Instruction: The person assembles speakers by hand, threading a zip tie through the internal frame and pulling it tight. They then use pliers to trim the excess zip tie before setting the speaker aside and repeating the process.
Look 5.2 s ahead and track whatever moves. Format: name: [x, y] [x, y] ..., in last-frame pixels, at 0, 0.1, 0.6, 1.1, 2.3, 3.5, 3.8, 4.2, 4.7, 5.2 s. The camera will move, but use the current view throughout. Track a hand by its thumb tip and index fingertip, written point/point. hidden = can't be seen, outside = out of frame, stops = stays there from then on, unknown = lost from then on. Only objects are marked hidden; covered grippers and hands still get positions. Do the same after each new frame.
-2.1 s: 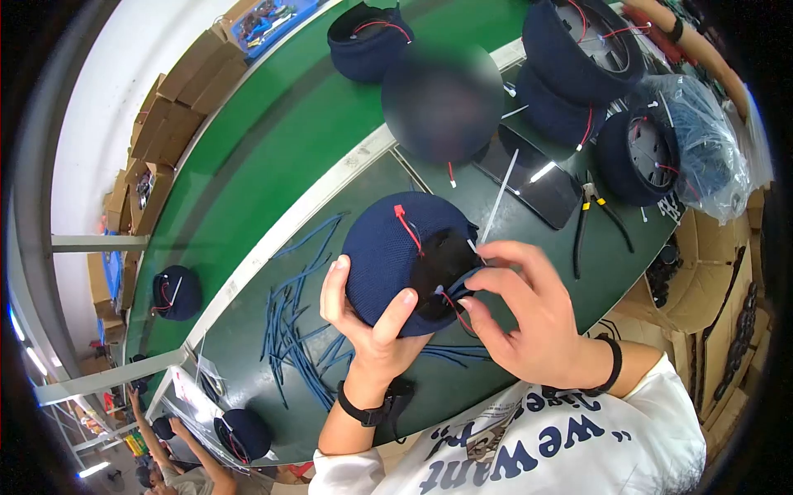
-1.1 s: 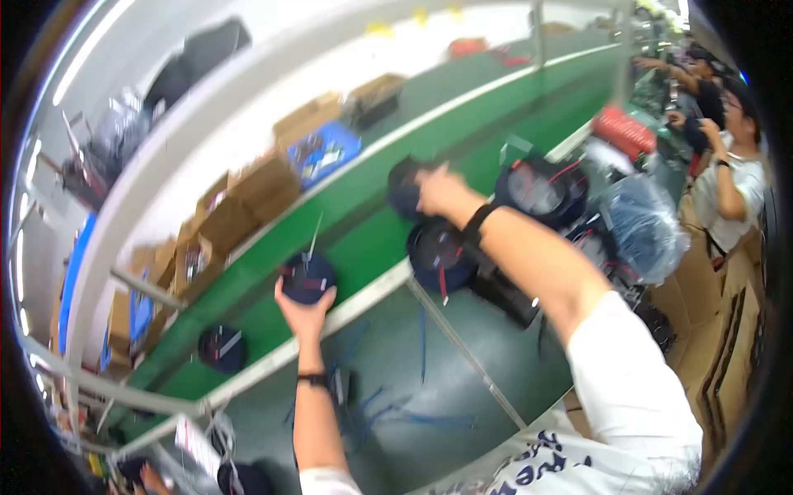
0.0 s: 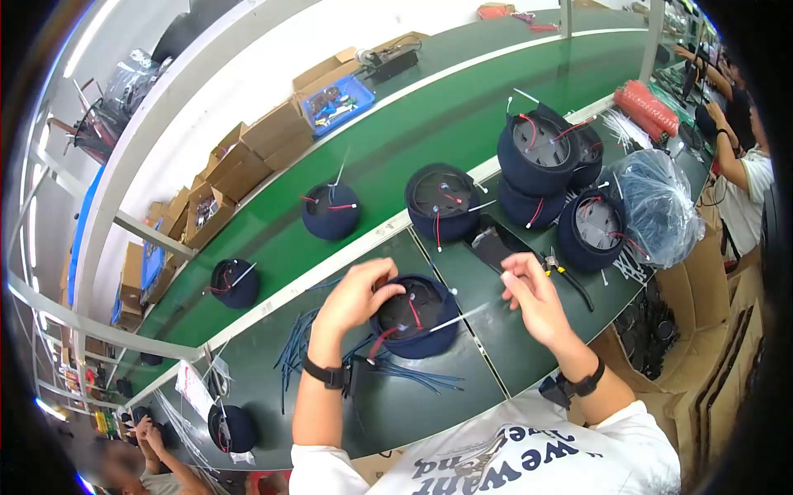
navy fabric-covered speaker: [416, 317] [412, 312] [400, 302] [398, 302] [398, 305] [412, 309] [409, 306] [408, 305] [411, 304] [415, 303]
left hand: [402, 290]/[386, 283] [406, 287]/[397, 276] [438, 351]/[442, 338] [431, 353]/[428, 343] [435, 345]/[435, 336] [423, 356]/[390, 289] [387, 369]/[372, 351] [427, 341]/[426, 330] [419, 352]/[370, 280] [425, 349]/[385, 275]
right hand: [500, 284]/[499, 267] [485, 286]/[480, 270] [457, 323]/[448, 314] [456, 327]/[452, 323] [453, 336]/[456, 334] [439, 344]/[408, 277] [464, 354]/[465, 328] [463, 355]/[473, 352] [447, 338]/[421, 262] [433, 347]/[413, 262]

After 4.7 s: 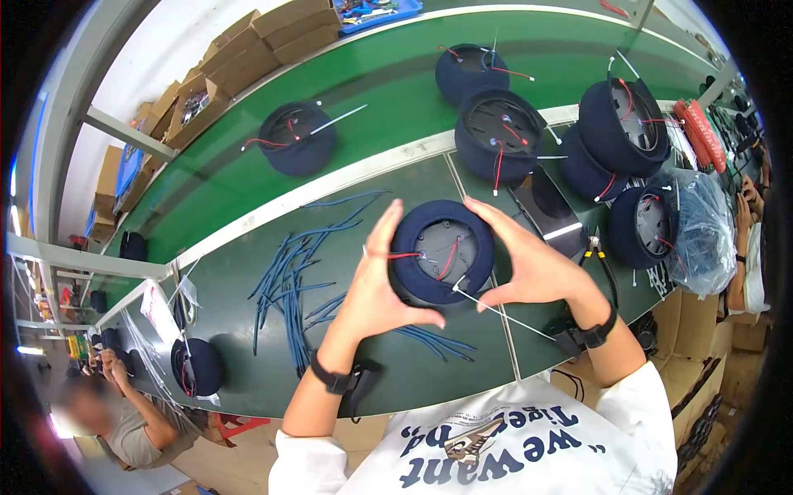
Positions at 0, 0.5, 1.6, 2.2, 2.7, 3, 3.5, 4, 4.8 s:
thin blue strip: hidden hidden hidden hidden hidden hidden [344, 283] [454, 297] [461, 303]
left hand: [444, 315]/[404, 212] [449, 310]/[415, 207] [446, 307]/[419, 207] [452, 300]/[461, 288] [426, 327]/[401, 278] [449, 302]/[407, 207] [343, 290]/[341, 279] [431, 312]/[431, 306] [458, 313]/[453, 289]
right hand: [481, 304]/[472, 203] [461, 311]/[463, 202] [461, 287]/[456, 209] [489, 312]/[496, 307] [517, 272]/[508, 223] [462, 306]/[467, 198] [540, 305]/[530, 262] [483, 282]/[458, 260] [471, 302]/[471, 293]

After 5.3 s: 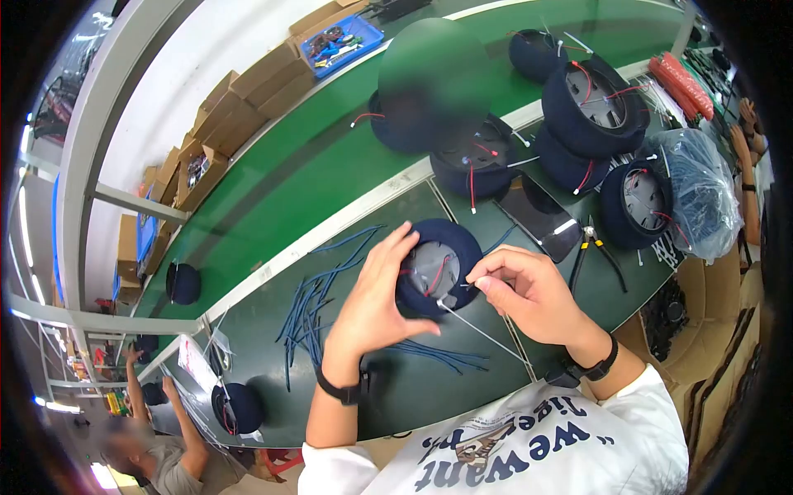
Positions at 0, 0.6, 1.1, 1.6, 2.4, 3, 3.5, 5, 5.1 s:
navy fabric-covered speaker: [437, 266] [452, 293] [443, 286] [435, 277] [427, 273] [394, 274] [299, 232] [313, 172] [313, 172]
navy fabric-covered speaker: [404, 120] [404, 120] [404, 120] [404, 120] [404, 120] [404, 120] [471, 80] [445, 289] [436, 284]
thin blue strip: [471, 285] [474, 321] [458, 316] [458, 312] [481, 306] [442, 284] hidden hidden hidden
left hand: [435, 335]/[416, 235] [457, 338]/[443, 295] [437, 336]/[430, 317] [441, 321]/[438, 312] [439, 317]/[432, 308] [430, 311]/[394, 295] [263, 255]/[303, 213] [425, 260]/[431, 249] [423, 255]/[431, 247]
right hand: [482, 283]/[472, 281] [486, 329]/[485, 320] [473, 334]/[470, 323] [469, 322]/[468, 311] [465, 305]/[464, 296] [452, 327]/[445, 310] [460, 74]/[468, 51] [528, 270]/[527, 250] [528, 243]/[524, 232]

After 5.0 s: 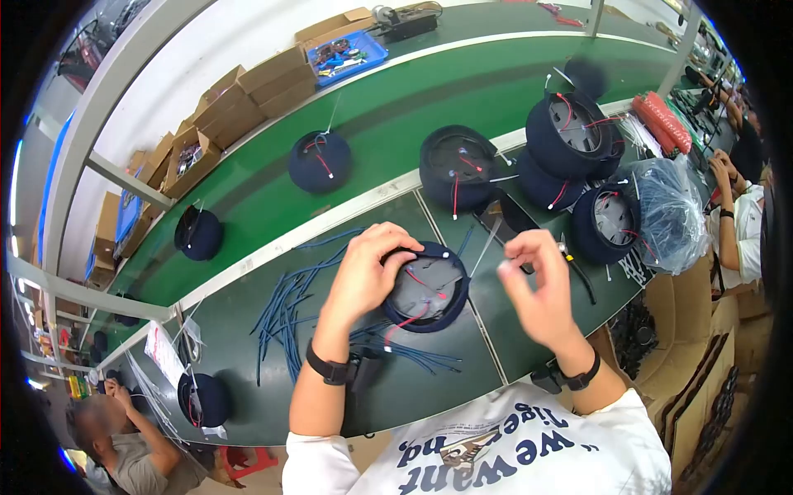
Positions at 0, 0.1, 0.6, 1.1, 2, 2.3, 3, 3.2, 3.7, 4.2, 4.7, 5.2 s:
navy fabric-covered speaker: [424, 287] [416, 282] [391, 263] [410, 239] [403, 243] [404, 242] [405, 245] [405, 247] stops
left hand: [408, 257]/[415, 247] [407, 252]/[415, 245] [391, 233]/[399, 220] [444, 276]/[446, 260] [436, 289]/[436, 286] [436, 290]/[436, 286] [437, 291]/[445, 279] [418, 297]/[415, 283] [426, 301]/[380, 219] [427, 309]/[381, 216] [426, 296]/[425, 284] [374, 260]/[364, 251]
right hand: [504, 268]/[503, 250] [503, 248]/[501, 239] [448, 341]/[451, 337] [487, 259]/[479, 245] [458, 277]/[458, 269] [458, 277]/[456, 270] [459, 284]/[463, 277] [479, 274]/[481, 272] [433, 305]/[434, 206] [440, 299]/[435, 218] [441, 305]/[446, 296] [503, 283]/[483, 265]

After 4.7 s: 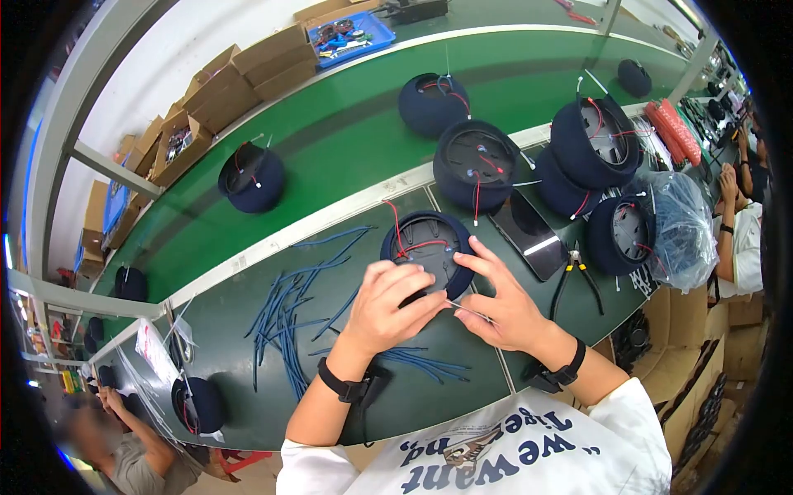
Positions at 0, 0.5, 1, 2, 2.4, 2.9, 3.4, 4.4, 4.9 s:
navy fabric-covered speaker: [428, 255] [426, 259] [426, 258] [430, 256] [430, 254] [428, 258] [428, 258] [438, 254] [466, 288]
thin blue strip: hidden hidden hidden [345, 308] [345, 308] [352, 296] [441, 334] [458, 284] [512, 299]
left hand: [440, 307]/[442, 298] [386, 269]/[375, 258] [388, 257]/[376, 234] [427, 269]/[415, 269] [431, 304]/[437, 301] [351, 309]/[342, 303] [428, 348]/[427, 336] [421, 298]/[398, 245] [454, 347]/[442, 245]
right hand: [456, 318]/[462, 309] [521, 296]/[504, 279] [457, 235]/[455, 226] [443, 276]/[444, 251] [457, 315]/[462, 308] [481, 330]/[489, 316] [474, 322]/[444, 327] [470, 287]/[464, 278] [493, 306]/[493, 296]

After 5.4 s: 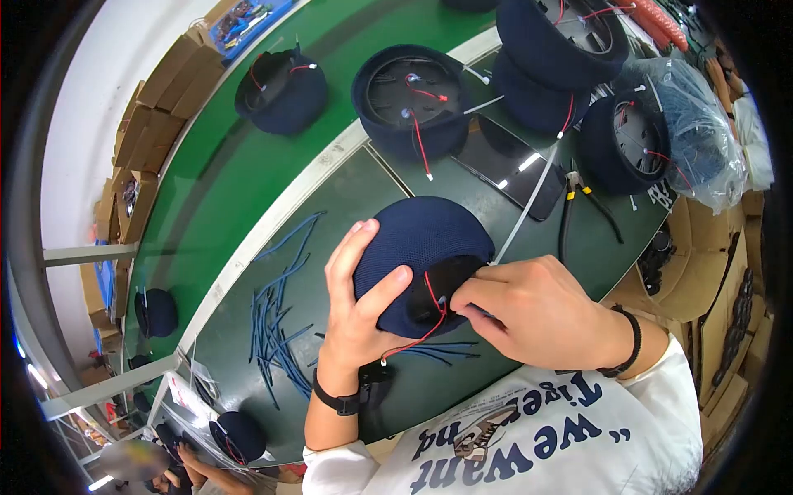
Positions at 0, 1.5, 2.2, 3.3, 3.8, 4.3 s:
navy fabric-covered speaker: [424, 266] [232, 234] [203, 158] stops
navy fabric-covered speaker: [281, 92] [281, 92] [333, 36] [383, 250] stops
thin blue strip: [456, 306] [261, 226] hidden [210, 129] stops
left hand: [437, 313]/[411, 267] [311, 270]/[200, 229] [340, 72]/[314, 50] [465, 315]/[457, 302] [442, 305]/[440, 298] [449, 306]/[443, 297]
right hand: [477, 313]/[474, 306] [469, 257]/[469, 250] [446, 289]/[450, 284] [462, 279]/[451, 268] [467, 291]/[464, 284] [462, 295]/[452, 286]

